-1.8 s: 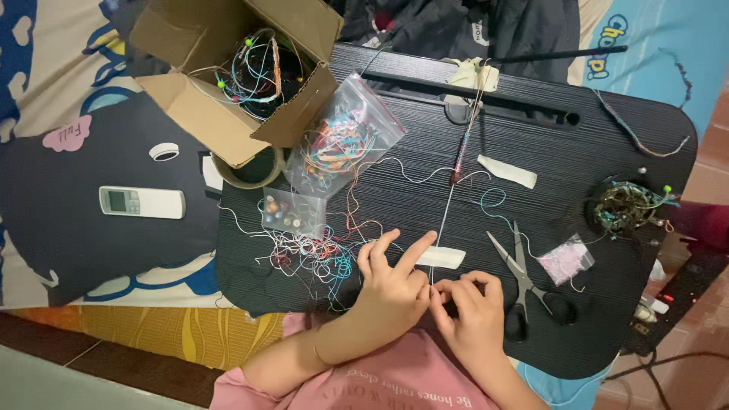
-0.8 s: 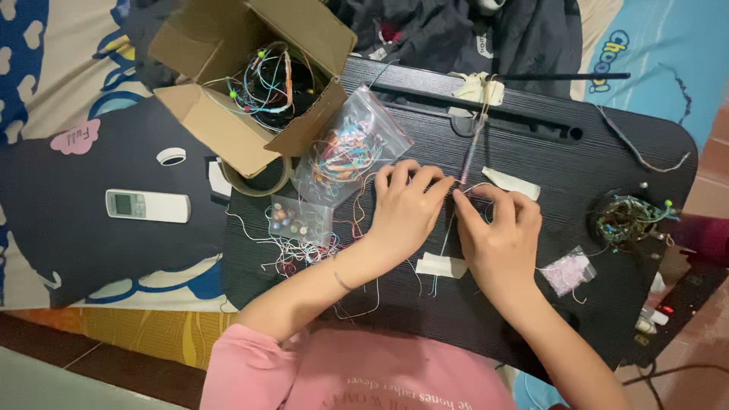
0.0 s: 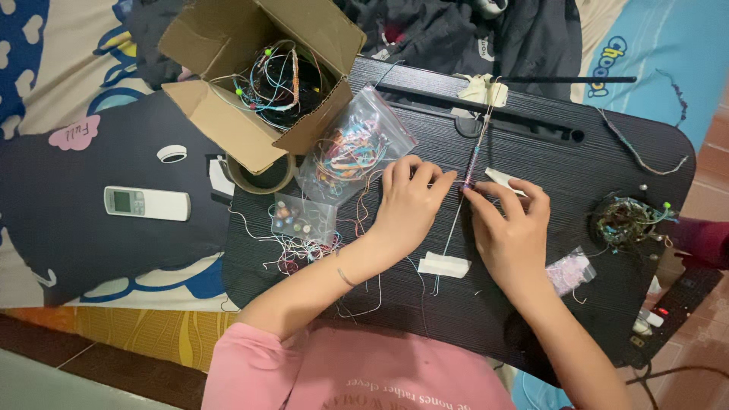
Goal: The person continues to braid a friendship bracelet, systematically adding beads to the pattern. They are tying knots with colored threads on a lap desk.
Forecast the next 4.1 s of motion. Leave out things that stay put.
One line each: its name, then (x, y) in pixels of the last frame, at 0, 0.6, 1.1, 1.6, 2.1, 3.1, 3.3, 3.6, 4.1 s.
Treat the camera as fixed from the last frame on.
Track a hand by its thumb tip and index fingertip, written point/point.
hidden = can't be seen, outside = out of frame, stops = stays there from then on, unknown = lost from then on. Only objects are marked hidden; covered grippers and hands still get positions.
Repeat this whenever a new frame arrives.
strip of white masking tape: (509, 183) (506, 182) (501, 181) (480, 162) stops
braided thread bracelet with purple bead: (465, 187) (464, 186) (468, 172) (462, 185) stops
left hand: (429, 183)/(451, 176) (423, 184)/(446, 175) (461, 191)/(468, 167) (464, 163)/(463, 155) (463, 158)/(453, 154) (446, 188)/(437, 159) (441, 189)/(429, 181) (435, 185)/(424, 188) (422, 181)/(426, 190)
right hand: (482, 204)/(469, 196) (514, 183)/(516, 173) (514, 178)/(524, 180) (487, 157)/(491, 156) (475, 155)/(483, 151) (504, 195)/(512, 172) (479, 204)/(488, 195) (502, 201)/(499, 201) (472, 191)/(473, 181)

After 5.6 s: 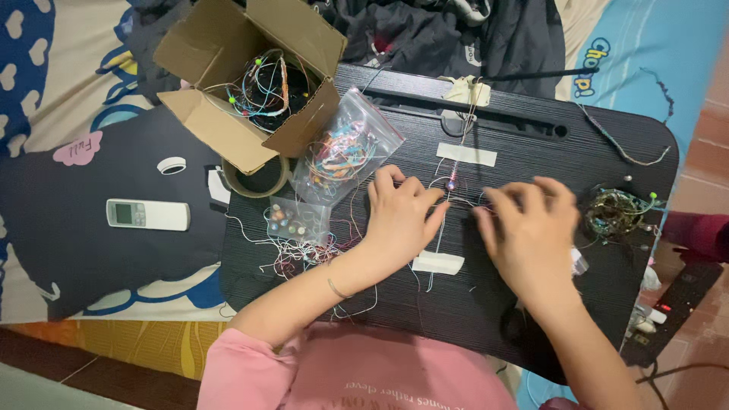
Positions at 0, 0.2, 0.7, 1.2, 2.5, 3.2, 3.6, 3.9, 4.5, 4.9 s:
left hand: (442, 206)/(437, 198) (455, 210)/(443, 200) (449, 201)/(444, 205) (443, 195)/(436, 205) (442, 207)/(434, 208) (441, 202)/(437, 202) (437, 204)/(435, 208) (436, 208)/(433, 207) (422, 202)/(429, 209) (381, 217)/(381, 227)
right hand: (483, 211)/(492, 197) (476, 203)/(476, 201) (469, 190)/(471, 190) (462, 227)/(460, 220) (451, 193)/(455, 183) (452, 197)/(455, 184) (471, 191)/(459, 183) (480, 196)/(478, 193) (514, 208)/(511, 200) (530, 208)/(533, 198)

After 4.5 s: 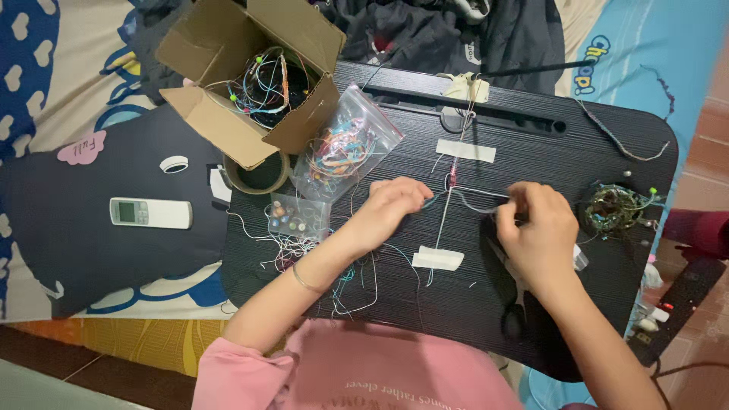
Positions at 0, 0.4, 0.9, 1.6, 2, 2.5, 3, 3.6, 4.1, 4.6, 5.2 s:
left hand: (420, 198)/(426, 205) (378, 212)/(379, 222) (357, 256)/(369, 253) (246, 222)/(250, 202) (388, 234)/(396, 176) (440, 233)/(439, 182) (430, 226)/(437, 180) (430, 227)/(435, 178) (453, 221)/(442, 170) (454, 220)/(438, 162) (442, 205)/(437, 163)
right hand: (512, 204)/(509, 196) (527, 203)/(530, 193) (505, 194)/(500, 206) outside (506, 212)/(490, 190) (472, 203)/(458, 185) (427, 286)/(434, 280) (428, 282)/(424, 274) (427, 278)/(432, 269) (496, 192)/(489, 189) (492, 194)/(487, 179)

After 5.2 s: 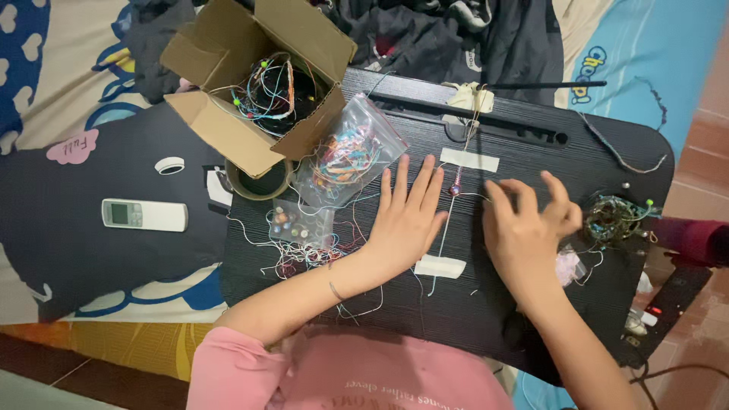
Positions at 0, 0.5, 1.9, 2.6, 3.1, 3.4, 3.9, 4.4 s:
left hand: (445, 213)/(441, 172) (443, 194)/(444, 192) (453, 192)/(449, 179) (449, 199)/(455, 175) (439, 192)/(447, 177) (433, 193)/(442, 187) (450, 190)/(451, 184) (451, 191)/(454, 182)
right hand: (494, 203)/(490, 189) (463, 197)/(464, 194) (466, 194)/(465, 184) (467, 199)/(463, 185) (466, 204)/(464, 186) (468, 200)/(468, 188) (470, 199)/(464, 189) (466, 194)/(464, 188)

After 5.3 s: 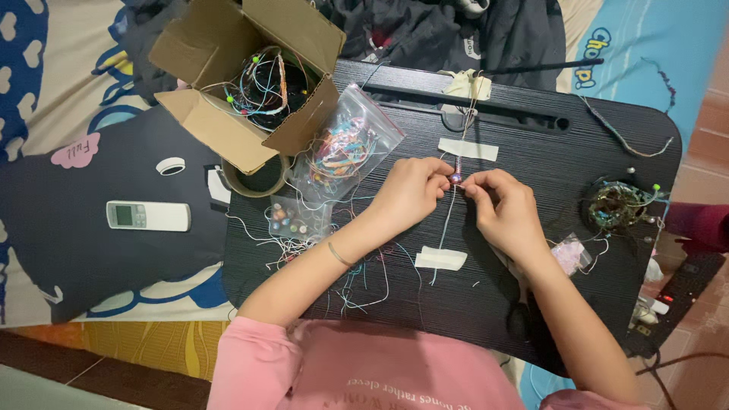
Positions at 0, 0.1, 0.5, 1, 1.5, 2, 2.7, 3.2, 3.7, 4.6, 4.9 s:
left hand: (442, 179)/(452, 171) (442, 179)/(452, 172) (450, 178)/(457, 175) (450, 175)/(459, 174) (452, 175)/(457, 176) (454, 178)/(458, 177) (459, 178)/(459, 180) (456, 179)/(456, 173) (455, 179)/(458, 174) (453, 187)/(460, 173) (447, 182)/(456, 171)
right hand: (471, 187)/(465, 185) (471, 185)/(462, 182) (467, 191)/(459, 183) (465, 205)/(453, 190) (471, 190)/(470, 180) (467, 180)/(464, 178) (467, 181)/(462, 186) (464, 183)/(459, 191) (470, 186)/(470, 184) stops

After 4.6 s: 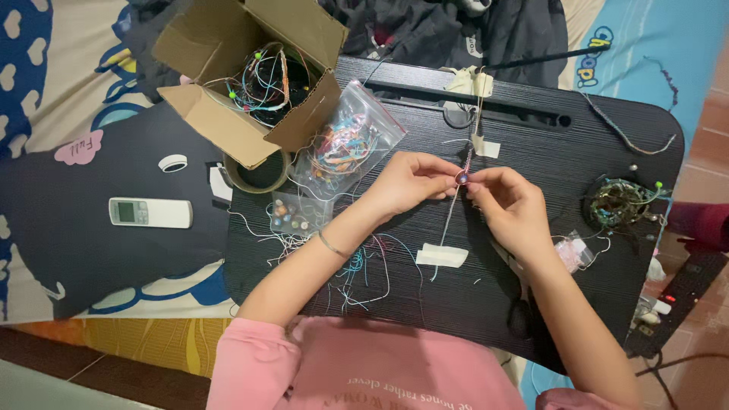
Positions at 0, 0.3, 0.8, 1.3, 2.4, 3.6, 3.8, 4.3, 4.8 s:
left hand: (455, 183)/(462, 169) (449, 179)/(458, 168) (448, 179)/(459, 168) (441, 173)/(453, 166) (457, 176)/(461, 167) (456, 180)/(460, 167) stops

